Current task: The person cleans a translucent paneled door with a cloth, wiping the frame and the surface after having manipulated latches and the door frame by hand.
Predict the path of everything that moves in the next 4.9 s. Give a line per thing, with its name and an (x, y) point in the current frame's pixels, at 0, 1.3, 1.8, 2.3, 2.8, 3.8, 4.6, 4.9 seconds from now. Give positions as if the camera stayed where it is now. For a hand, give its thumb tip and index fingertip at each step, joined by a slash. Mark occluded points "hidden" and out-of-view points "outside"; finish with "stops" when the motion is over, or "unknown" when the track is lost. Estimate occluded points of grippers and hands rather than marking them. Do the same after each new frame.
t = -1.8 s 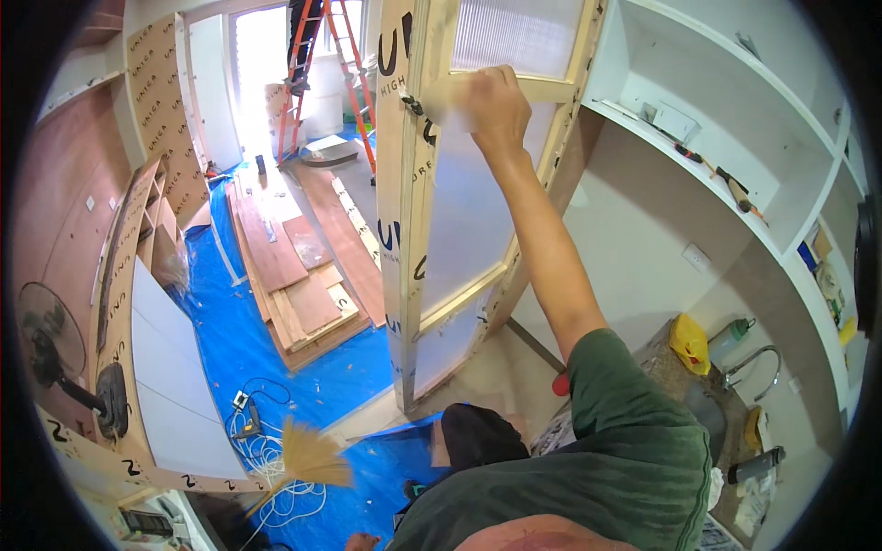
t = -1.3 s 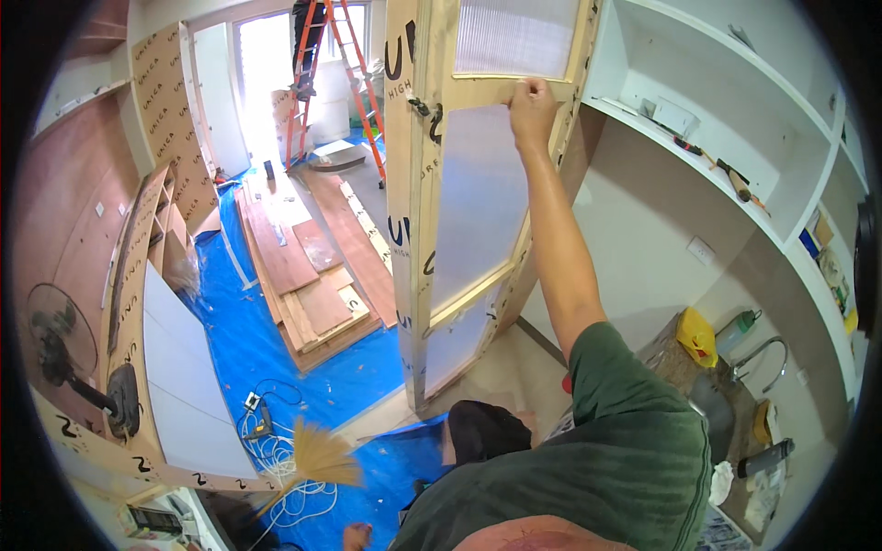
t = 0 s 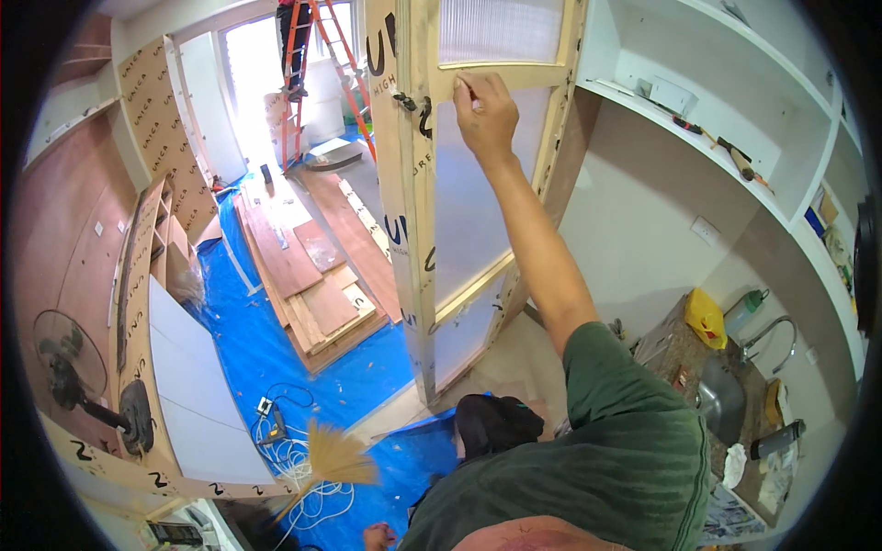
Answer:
right hand: (454, 86)/(460, 76) (447, 68)/(444, 67) (461, 74)/(462, 73) (455, 83)/(455, 81) (470, 75)/(472, 71) (464, 77)/(465, 74) (464, 68)/(465, 72) (467, 69)/(466, 72)

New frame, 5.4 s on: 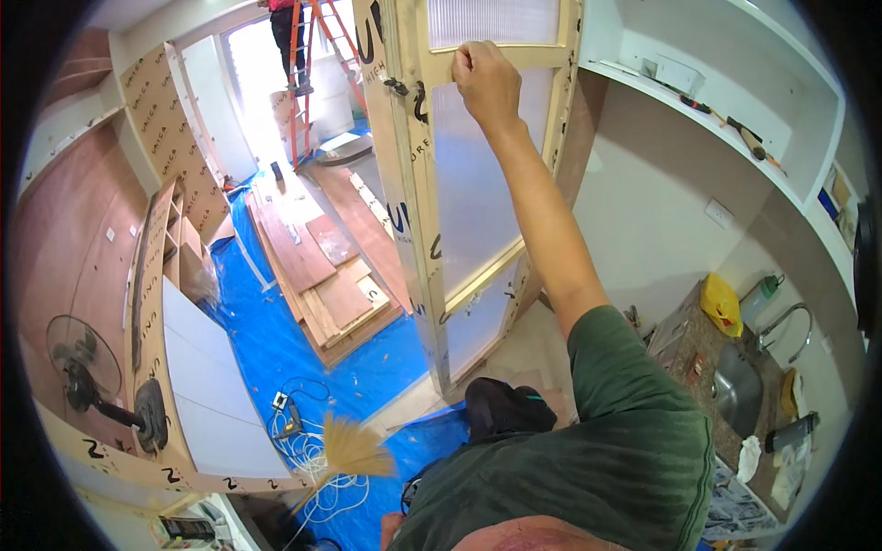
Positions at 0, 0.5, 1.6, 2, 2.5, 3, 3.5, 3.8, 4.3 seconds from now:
left hand: (410, 515)/(405, 515) (401, 503)/(397, 504) (401, 505)/(399, 505) (407, 513)/(405, 512) (401, 495)/(400, 495) (414, 487)/(414, 486) (416, 466)/(415, 465) (460, 440)/(460, 440) (485, 489)/(481, 488)
right hand: (460, 55)/(464, 57) (467, 57)/(470, 58) (474, 69)/(480, 73) (472, 72)/(474, 57) (481, 193)/(477, 212) (547, 416)/(548, 417) (547, 462)/(547, 461) (572, 509)/(570, 509) (609, 507)/(610, 511)

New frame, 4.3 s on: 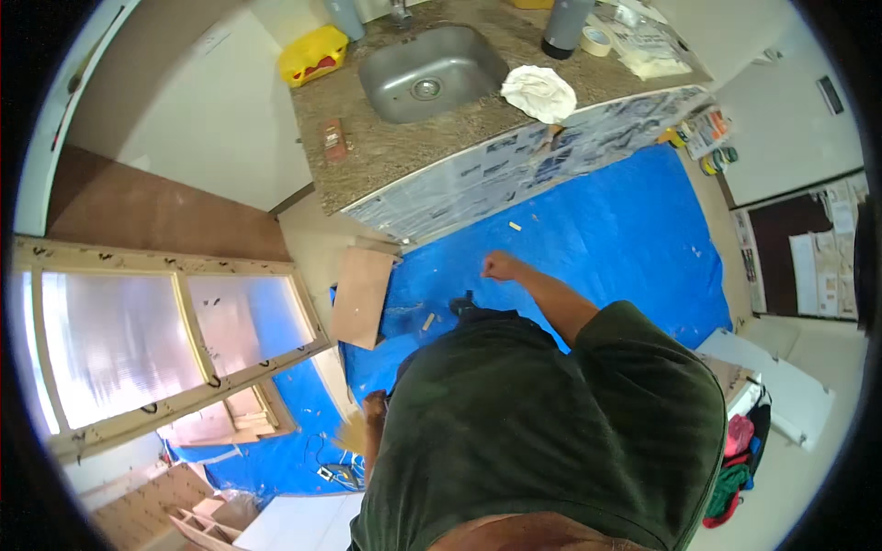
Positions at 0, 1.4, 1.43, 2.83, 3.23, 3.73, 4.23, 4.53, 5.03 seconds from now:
white cloth: (539, 94) (554, 72) (546, 66) (137, 390) hidden hidden (42, 366) hidden hidden
left hand: (385, 390)/(386, 388) (450, 394)/(446, 396) (446, 379)/(440, 380) (151, 399)/(137, 399) unknown
right hand: (478, 277)/(487, 274) (561, 77)/(565, 68) (561, 71)/(563, 64) (323, 290)/(324, 286) (304, 283)/(304, 281) (249, 290)/(253, 289) (274, 290)/(280, 290) (273, 279)/(279, 279) (291, 270)/(297, 270)

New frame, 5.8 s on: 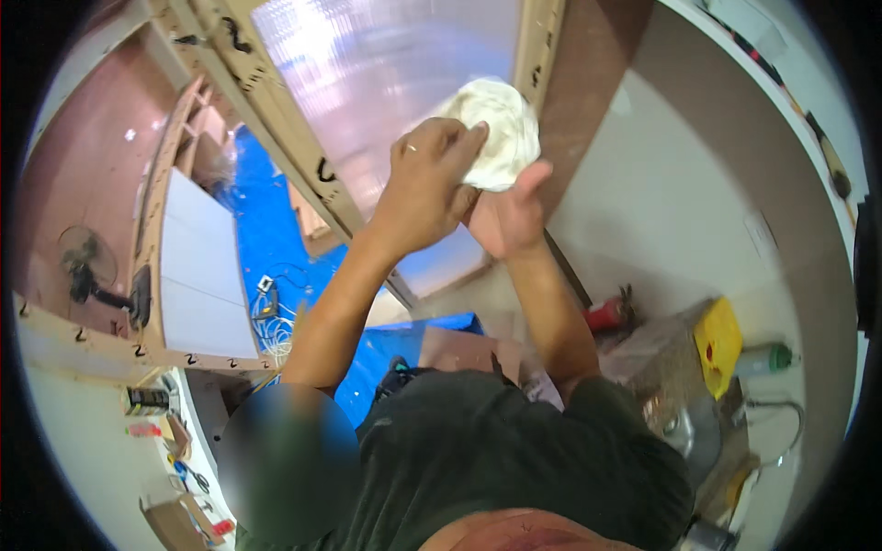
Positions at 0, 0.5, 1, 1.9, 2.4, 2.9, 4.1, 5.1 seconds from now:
white cloth: (493, 131) (508, 109) outside outside outside outside outside outside
left hand: (463, 171)/(464, 127) (234, 83)/(221, 63) (221, 6)/(192, 0) (227, 21)/(193, 11) (228, 30)/(195, 11) (224, 29)/(189, 13) stops
right hand: (537, 162)/(477, 120) (542, 106)/(536, 89) outside outside outside outside outside outside

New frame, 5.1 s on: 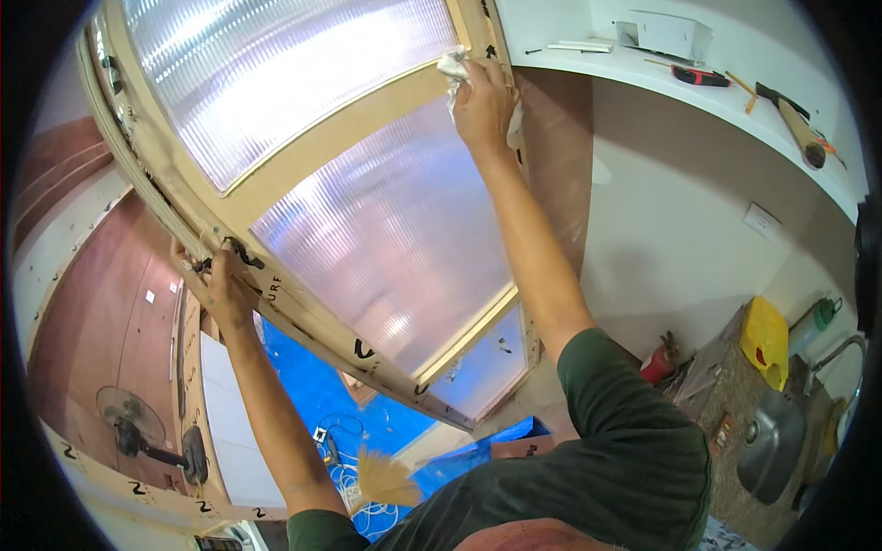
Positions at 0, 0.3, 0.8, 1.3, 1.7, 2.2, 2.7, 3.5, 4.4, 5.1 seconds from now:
white cloth: (459, 81) (399, 105) (390, 104) (480, 68) (345, 146) (344, 148) (450, 85) (295, 188) (321, 169) (259, 192)
right hand: (462, 84)/(460, 63) (424, 109)/(418, 86) (397, 122)/(389, 97) (476, 76)/(481, 51) (359, 148)/(354, 122) (352, 157)/(347, 123) (439, 100)/(440, 71) (290, 207)/(278, 176) (331, 180)/(307, 150) (276, 216)/(249, 202)

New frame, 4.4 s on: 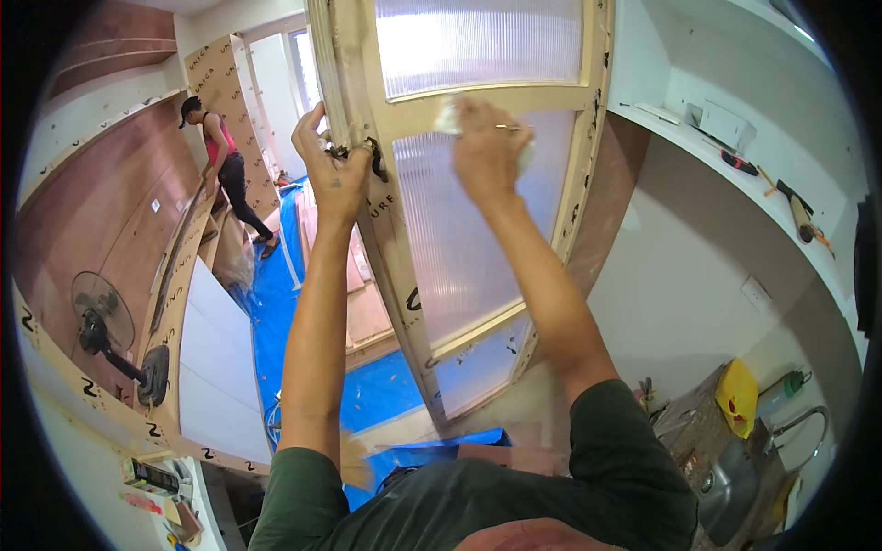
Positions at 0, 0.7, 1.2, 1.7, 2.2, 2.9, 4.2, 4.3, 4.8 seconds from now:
white cloth: (462, 124) (410, 117) (548, 100) (545, 105) (551, 105) (409, 212) (576, 436) (585, 435) (604, 434)
left hand: (361, 146)/(325, 106) (362, 143)/(326, 108) (364, 146)/(327, 112) (362, 149)/(327, 113) (358, 149)/(321, 112) (346, 146)/(314, 117) (344, 395)/(330, 389) (389, 474)/(382, 470) (418, 493)/(418, 499)
right hand: (465, 137)/(458, 104) (413, 144)/(398, 120) (552, 103)/(561, 95) (539, 116)/(554, 95) (551, 111)/(564, 89) (417, 226)/(411, 201) (588, 419)/(582, 417) (594, 412)/(585, 414) (602, 411)/(595, 413)

